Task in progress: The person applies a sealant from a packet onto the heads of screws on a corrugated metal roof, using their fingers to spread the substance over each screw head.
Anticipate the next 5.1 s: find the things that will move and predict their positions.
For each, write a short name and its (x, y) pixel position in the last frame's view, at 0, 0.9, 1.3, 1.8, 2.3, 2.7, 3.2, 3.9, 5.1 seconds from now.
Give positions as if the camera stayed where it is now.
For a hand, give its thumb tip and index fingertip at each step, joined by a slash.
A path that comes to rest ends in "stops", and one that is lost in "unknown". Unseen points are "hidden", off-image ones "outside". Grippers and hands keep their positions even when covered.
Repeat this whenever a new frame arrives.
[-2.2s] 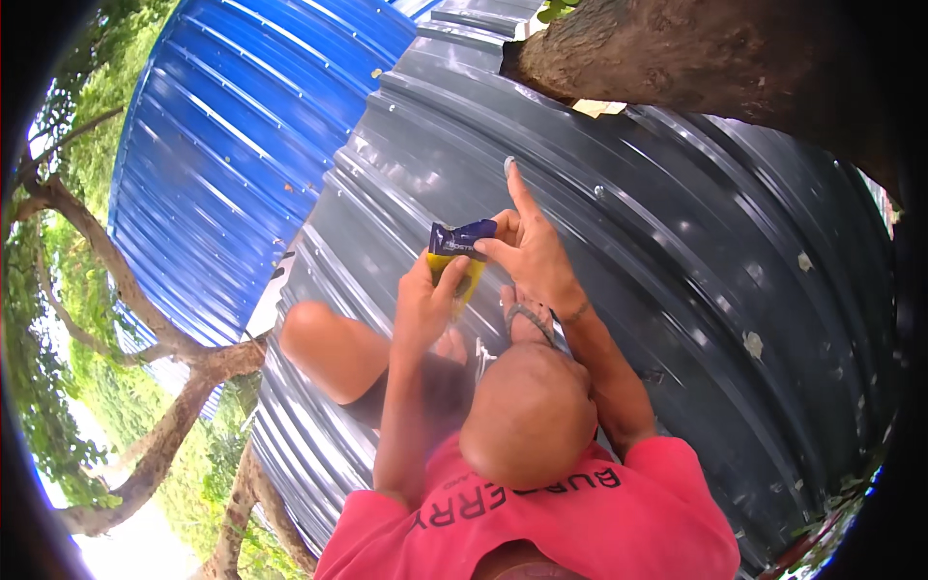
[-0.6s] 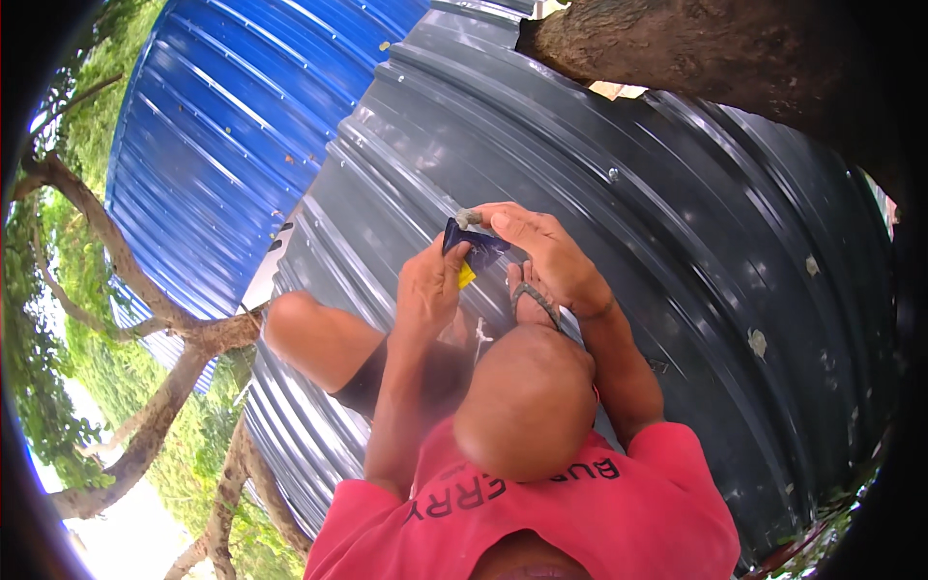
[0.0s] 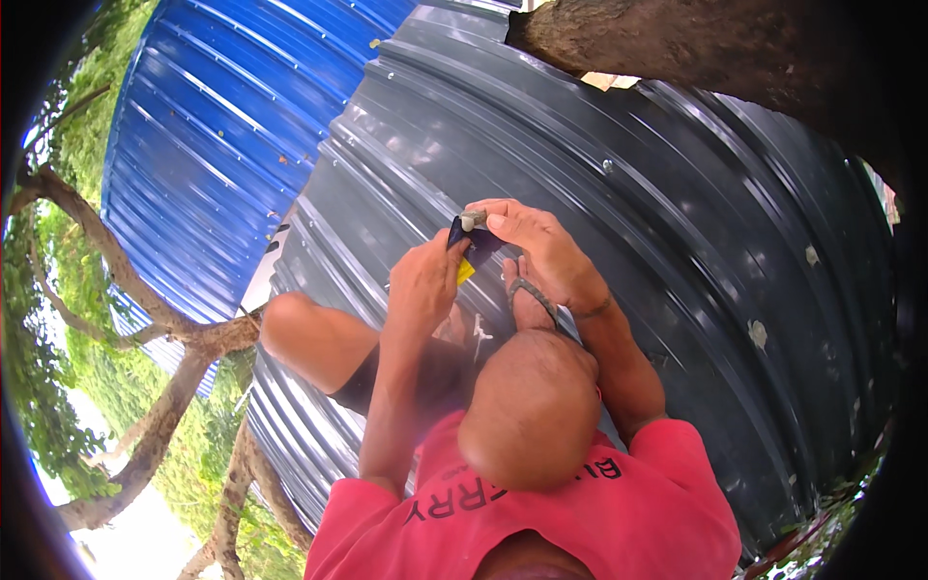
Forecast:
yellow and dark blue sealant packet: (467, 252) (342, 191) (334, 194) (333, 188) (324, 204) (326, 211) (330, 213) (332, 216) (326, 223)
left hand: (463, 243)/(453, 248) (328, 189)/(340, 173) (321, 193)/(330, 173) (321, 186)/(331, 172) (309, 203)/(320, 184) (311, 213)/(322, 193) (315, 215)/(326, 195) (315, 217)/(326, 197) (309, 221)/(320, 198)
right hand: (501, 217)/(473, 220) (620, 171)/(605, 154) (625, 173)/(610, 156) (609, 187)/(617, 174) (635, 179)/(623, 166) (619, 164)/(604, 149) (624, 179)/(613, 158) (616, 187)/(617, 162) (612, 177)/(607, 154)

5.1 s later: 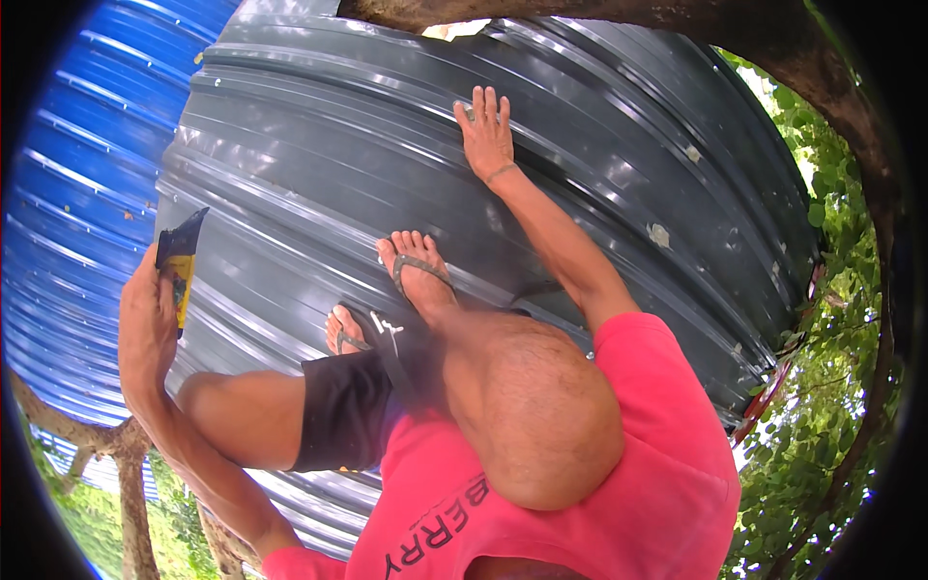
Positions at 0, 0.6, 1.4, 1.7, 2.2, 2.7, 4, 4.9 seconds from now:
yellow and dark blue sealant packet: (178, 268) (182, 265) (181, 265) (181, 264) (182, 266) (181, 261) (186, 264) (180, 224)
left hand: (161, 273)/(165, 241) (164, 271)/(169, 239) (163, 269)/(167, 237) (163, 269)/(168, 239) (163, 269)/(166, 238) (163, 267)/(169, 237) (168, 276)/(173, 243) (170, 208)/(175, 200)
right hand: (470, 126)/(460, 103) (481, 145)/(471, 118) (483, 138)/(464, 116) (495, 138)/(475, 114) (493, 139)/(470, 111) (484, 146)/(473, 122) (476, 144)/(465, 118) (618, 204)/(642, 178)

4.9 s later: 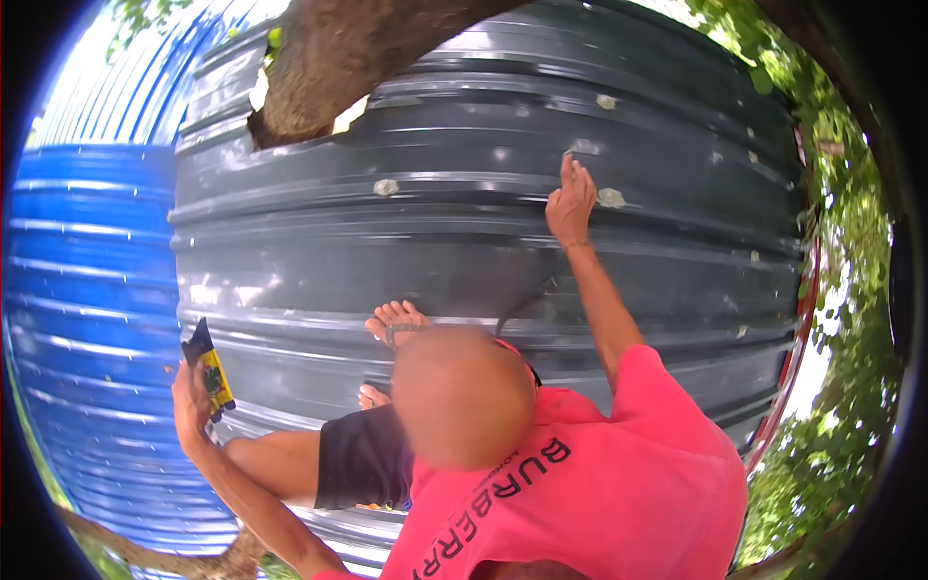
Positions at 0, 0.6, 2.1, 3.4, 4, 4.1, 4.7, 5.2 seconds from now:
yellow and dark blue sealant packet: (210, 371) (194, 366) (263, 442) (320, 335) (332, 310) (307, 302) (314, 325) (488, 358)
left hand: (197, 363)/(200, 355) (188, 365)/(185, 351) (260, 454)/(252, 440) (310, 336)/(317, 333) (323, 297)/(327, 294) (312, 291)/(318, 289) (309, 315)/(319, 313) (493, 364)/(491, 347)
right hand: (556, 190)/(564, 155) (523, 219)/(529, 187) (407, 309)/(400, 303) (453, 315)/(462, 287) (493, 346)/(519, 325) (507, 354)/(542, 335) (498, 375)/(533, 346) (505, 365)/(539, 322)

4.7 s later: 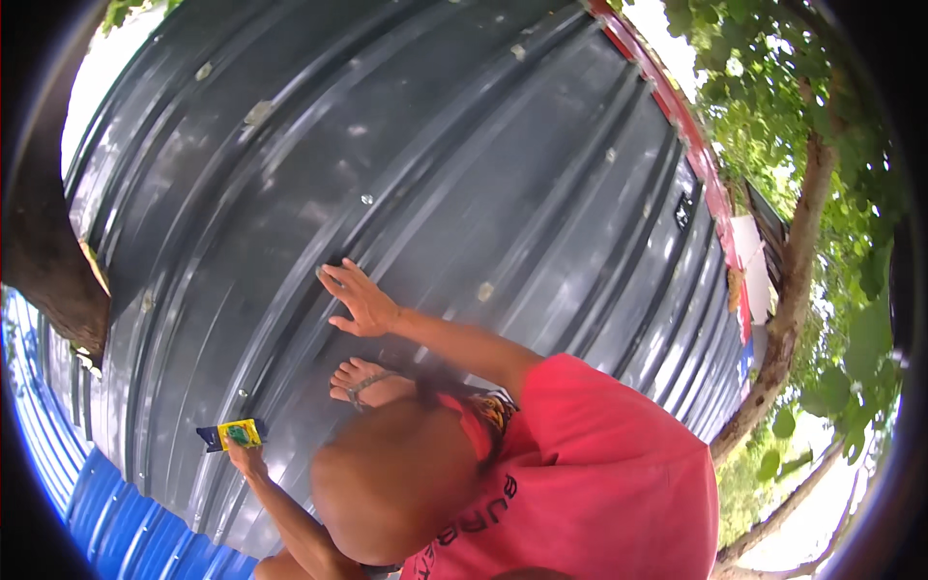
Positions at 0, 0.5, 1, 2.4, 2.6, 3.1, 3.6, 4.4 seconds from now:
yellow and dark blue sealant packet: (235, 435) (266, 326) (272, 319) (300, 361) (299, 373) (304, 386) (300, 386) (222, 432)
left hand: (222, 433)/(231, 423) (267, 327)/(262, 316) (290, 337)/(303, 339) (290, 363)/(286, 358) (286, 375)/(288, 374) (288, 386)/(292, 395) (283, 393)/(282, 405) (216, 444)/(202, 427)
right hand: (332, 324)/(320, 273) (281, 316)/(285, 254) (280, 318)/(284, 249) (296, 354)/(274, 295) (288, 326)/(274, 336) (278, 331)/(278, 365) (290, 323)/(277, 346) (394, 197)/(370, 194)

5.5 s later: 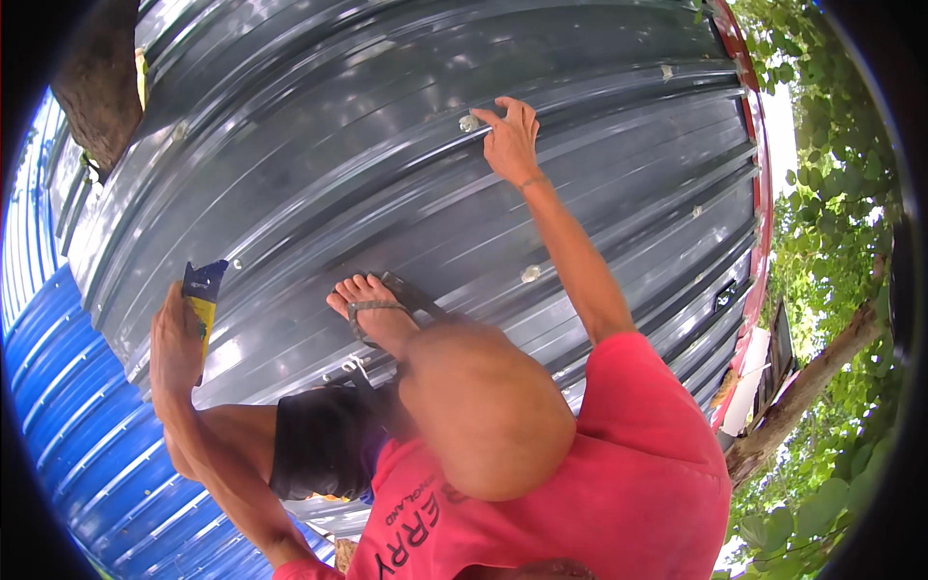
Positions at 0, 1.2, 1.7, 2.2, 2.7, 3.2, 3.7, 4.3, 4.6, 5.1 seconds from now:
yellow and dark blue sealant packet: (200, 307) (205, 310) (203, 316) (201, 318) (204, 315) (206, 318) stops
left hand: (184, 305)/(183, 288) (189, 305)/(191, 291) (186, 312)/(187, 296) (185, 313)/(182, 293) (186, 308)/(184, 293) (190, 310)/(192, 298) (191, 312)/(194, 302) stops
right hand: (493, 135)/(475, 117) (492, 164)/(473, 133) (486, 152)/(462, 126) (492, 149)/(470, 120) (499, 164)/(480, 129) stops

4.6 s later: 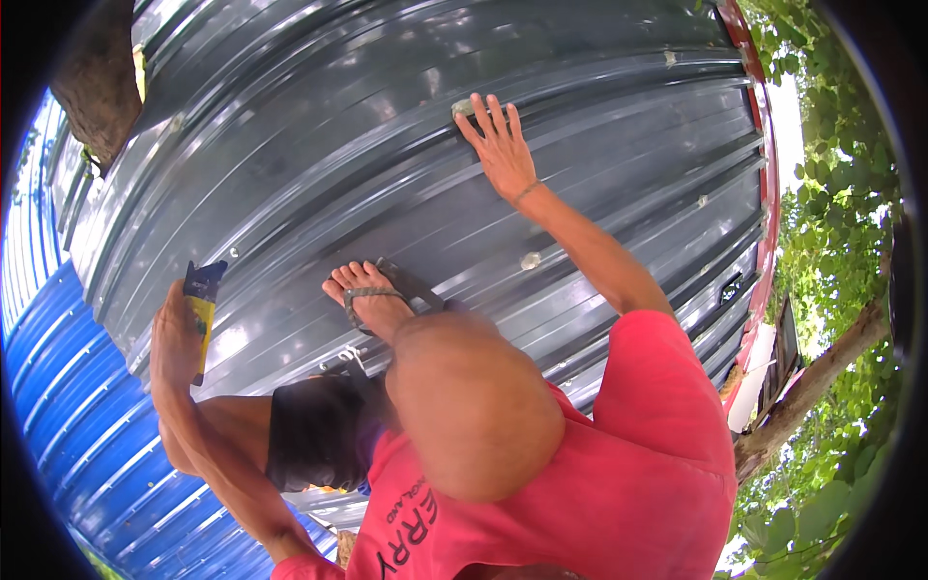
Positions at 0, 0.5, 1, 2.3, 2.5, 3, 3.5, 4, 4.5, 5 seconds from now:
yellow and dark blue sealant packet: (202, 309) (198, 314) (197, 315) (195, 309) (193, 309) (309, 269) (314, 248) (290, 277) (293, 297) (293, 297)
left hand: (183, 305)/(189, 294) (179, 309)/(187, 297) (180, 308)/(186, 300) (177, 303)/(179, 287) (173, 308)/(177, 293) (288, 255)/(294, 251) (300, 253)/(303, 259) (280, 275)/(290, 283) (279, 295)/(280, 306) (281, 294)/(278, 311)
right hand: (488, 142)/(460, 113) (493, 143)/(468, 109) (495, 136)/(465, 108) (509, 109)/(477, 90) (538, 94)/(522, 63) (354, 211)/(381, 133) (314, 248)/(334, 159) (303, 250)/(294, 198) (293, 236)/(284, 272) (285, 238)/(281, 275)

